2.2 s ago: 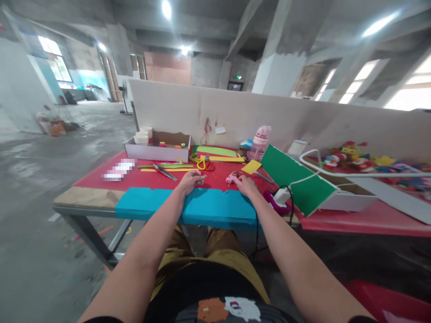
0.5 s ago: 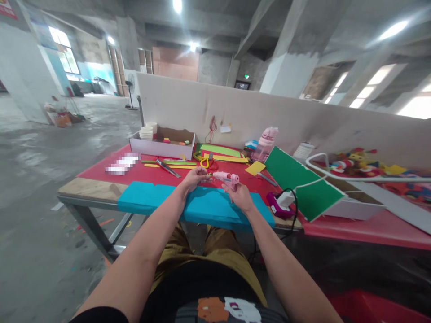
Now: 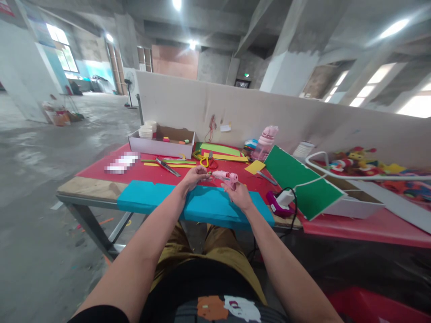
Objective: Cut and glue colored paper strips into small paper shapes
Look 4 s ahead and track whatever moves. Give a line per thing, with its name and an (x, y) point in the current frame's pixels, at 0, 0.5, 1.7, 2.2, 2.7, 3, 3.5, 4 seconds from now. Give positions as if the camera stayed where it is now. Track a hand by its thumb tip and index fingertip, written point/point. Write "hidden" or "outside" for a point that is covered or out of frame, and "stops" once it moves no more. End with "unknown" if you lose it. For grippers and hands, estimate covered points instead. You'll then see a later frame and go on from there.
pink hot glue gun: (228, 178) (228, 177) (226, 179) (237, 169) (237, 179) stops
right hand: (222, 183)/(223, 187) (222, 184)/(223, 187) (221, 184)/(222, 179) (232, 176)/(236, 175) (217, 175)/(217, 173) (207, 176)/(209, 170) (209, 173)/(208, 172) (208, 175)/(208, 175)

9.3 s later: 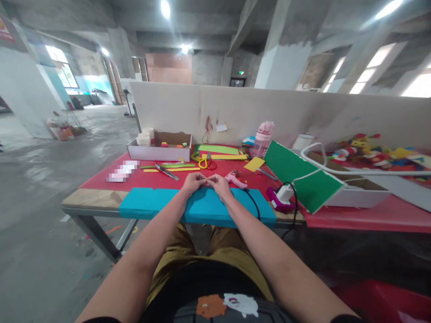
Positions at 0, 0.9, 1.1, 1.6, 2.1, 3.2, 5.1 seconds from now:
small striped paper shape: (206, 180) (208, 177) (208, 178) (207, 178) (207, 179) (209, 178) (208, 158)
left hand: (209, 180)/(206, 180) (208, 177)/(206, 173) (208, 179)/(207, 174) (208, 178)/(208, 177) (208, 179)/(207, 178) (200, 179)/(200, 178) unknown
right hand: (206, 180)/(207, 179) (209, 177)/(210, 174) (209, 177)/(210, 176) (208, 180)/(209, 177) (207, 178)/(208, 176) (207, 179)/(209, 177) (210, 155)/(211, 157)

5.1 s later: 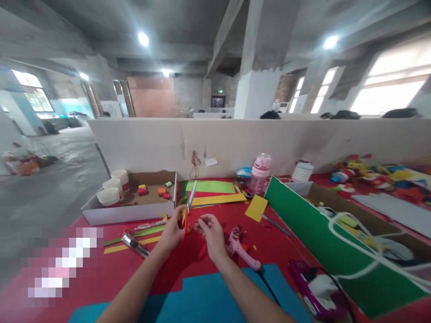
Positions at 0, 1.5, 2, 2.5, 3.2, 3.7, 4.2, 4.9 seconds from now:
small striped paper shape: (198, 226) (216, 216) (215, 218) (215, 219) (215, 220) (211, 223) (196, 230) (195, 232)
right hand: (200, 222)/(202, 221) (213, 215)/(215, 211) (212, 216)/(213, 213) (211, 217)/(213, 215) (211, 216)/(213, 214) (213, 215)/(211, 214) (201, 224)/(199, 221) (198, 227)/(193, 226)

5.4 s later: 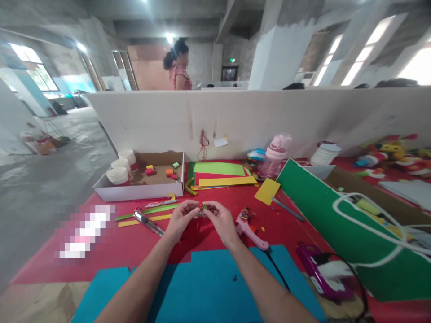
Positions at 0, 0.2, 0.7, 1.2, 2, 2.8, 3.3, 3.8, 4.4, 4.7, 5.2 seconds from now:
small striped paper shape: (204, 207) (203, 210) (201, 209) (202, 210) (203, 216) hidden hidden hidden hidden hidden hidden
yellow paper strip: (154, 219) (154, 219) (154, 219) (154, 219) (154, 219) (154, 219) (154, 219) (154, 219) (154, 219) (164, 221) (151, 200)
light green paper strip: (151, 211) (151, 211) (151, 211) (151, 211) (151, 211) (151, 211) (151, 211) (151, 211) (164, 197) (165, 213) (157, 186)
left hand: (200, 209)/(199, 204) (200, 210)/(199, 207) (199, 211)/(198, 206) (200, 212)/(198, 207) (201, 225)/(205, 226) (203, 225)/(208, 226) (180, 209)/(183, 208) (163, 201)/(164, 202) (155, 199)/(157, 198) (163, 220)/(167, 211) (151, 187)/(152, 188)
right hand: (204, 209)/(203, 203) (202, 212)/(201, 205) (203, 211)/(202, 204) (202, 210)/(201, 206) (204, 213)/(200, 216) unknown

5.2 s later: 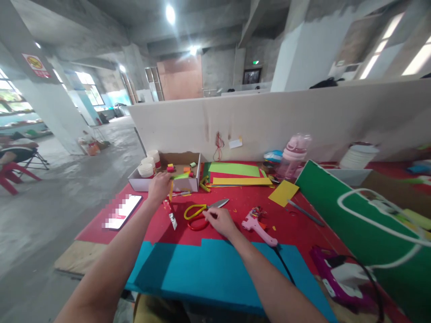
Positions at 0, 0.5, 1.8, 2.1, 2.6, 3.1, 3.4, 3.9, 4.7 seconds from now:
yellow paper strip: (171, 188) (190, 184) (216, 208) (216, 211) (217, 212) (216, 211) (214, 209) (211, 215) (215, 223)
light green paper strip: (176, 178) (188, 183) (207, 210) (208, 219) (214, 214) (213, 214) (209, 210) (216, 215) (216, 220)
left hand: (171, 179)/(173, 181) (187, 177)/(186, 178) (206, 195)/(208, 199) (211, 201)/(210, 204) (205, 194)/(208, 201) (209, 200)/(206, 203) (205, 197)/(202, 201) (207, 197)/(207, 200) (209, 199)/(212, 197)
right hand: (204, 212)/(207, 222) (202, 214)/(199, 208) (213, 201)/(211, 207) (206, 207)/(208, 204) (208, 204)/(208, 207) (207, 205)/(208, 207) (213, 201)/(213, 209) (210, 203)/(212, 208) (211, 204)/(213, 204)

